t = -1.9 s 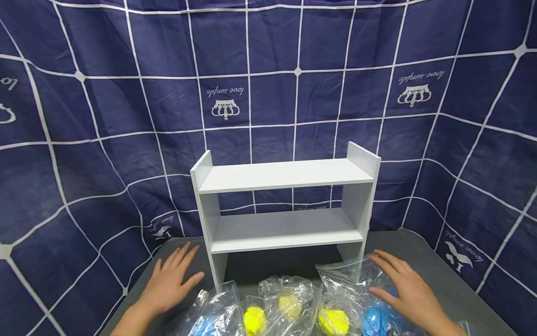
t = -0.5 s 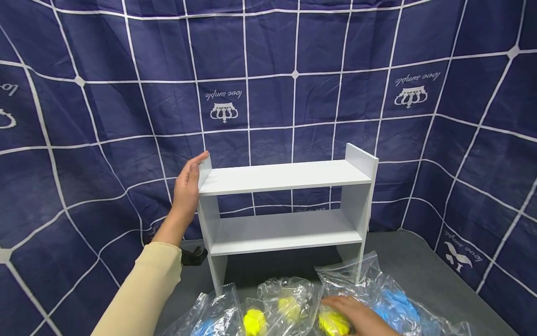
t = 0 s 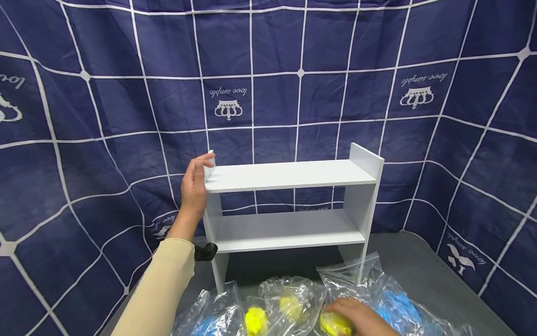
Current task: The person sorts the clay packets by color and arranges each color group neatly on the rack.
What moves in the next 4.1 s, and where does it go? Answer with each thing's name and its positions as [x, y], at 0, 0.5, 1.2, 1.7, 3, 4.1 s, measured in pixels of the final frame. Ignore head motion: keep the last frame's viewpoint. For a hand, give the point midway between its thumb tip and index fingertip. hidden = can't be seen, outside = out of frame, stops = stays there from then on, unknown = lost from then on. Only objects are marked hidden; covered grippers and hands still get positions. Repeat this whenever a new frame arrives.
yellow clay packet: [336, 324] [346, 316] [350, 275] [343, 188] [335, 165] [336, 165]
right hand: [325, 331] [341, 322] [352, 277] [353, 186] [340, 150] [311, 258]

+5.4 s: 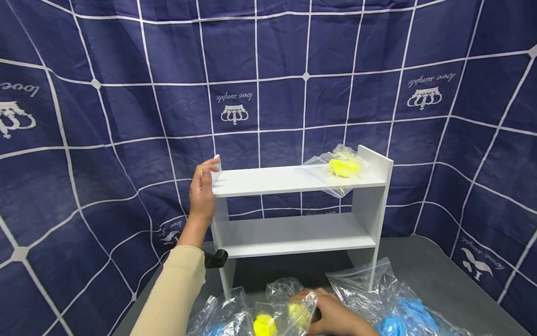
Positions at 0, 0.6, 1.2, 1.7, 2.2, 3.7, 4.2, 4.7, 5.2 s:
yellow clay packet: [299, 313] [299, 314] [306, 289] [306, 277] [298, 224] [297, 167] stops
right hand: [295, 322] [295, 321] [305, 296] [306, 280] [301, 224] [297, 163] [298, 154] [277, 215] [258, 307]

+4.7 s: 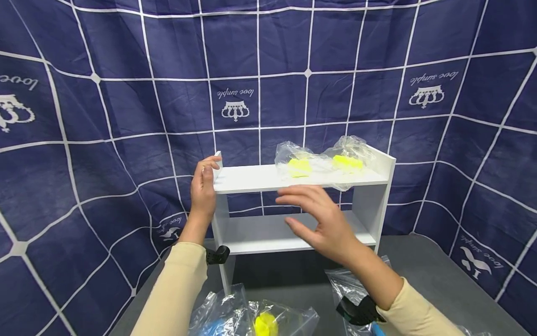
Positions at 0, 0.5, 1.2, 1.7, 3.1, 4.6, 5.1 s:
yellow clay packet: [265, 324] [265, 324] [265, 326] [268, 326] [278, 256] [262, 166] [260, 166]
right hand: [279, 212] [259, 304] [260, 335] [260, 335] [284, 258] [259, 160] [264, 160]

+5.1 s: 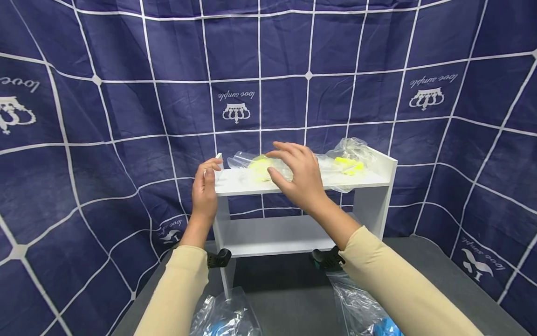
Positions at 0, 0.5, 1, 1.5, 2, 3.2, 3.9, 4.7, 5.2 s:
blue clay packet: [387, 328] [387, 328] [387, 328] [387, 328] [387, 328] [385, 314] [362, 251] [342, 213] [337, 219]
right hand: [266, 161] [316, 190] [351, 231] [368, 277] [384, 330] [378, 321] [357, 253] [338, 213] [334, 218]

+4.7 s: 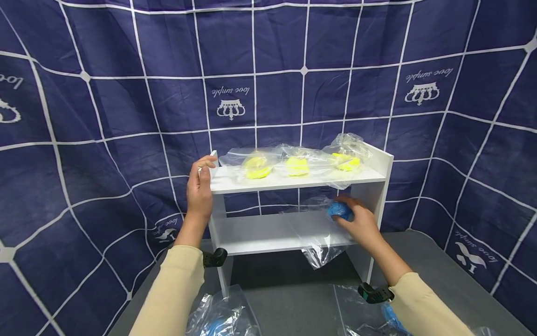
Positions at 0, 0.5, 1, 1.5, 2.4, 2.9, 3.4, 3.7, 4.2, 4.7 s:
blue clay in large bag: [408, 307] [408, 307] [408, 307] [408, 307] [410, 301] [411, 301] [410, 288] [401, 281] [377, 261] [350, 231]
right hand: [334, 210] [330, 214] [344, 217] [371, 244] [409, 305] [410, 308] [408, 295] [402, 286] [379, 264] [352, 233]

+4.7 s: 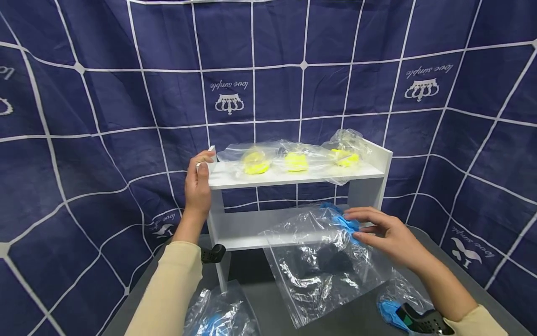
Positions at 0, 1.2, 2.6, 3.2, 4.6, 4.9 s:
blue clay in large bag: [349, 228] [339, 216] stops
blue clay packet: [393, 314] [393, 314] [393, 314] [396, 313] [387, 257] [371, 233]
right hand: [351, 230] [334, 217] [390, 304] [393, 319] [383, 260] [367, 235]

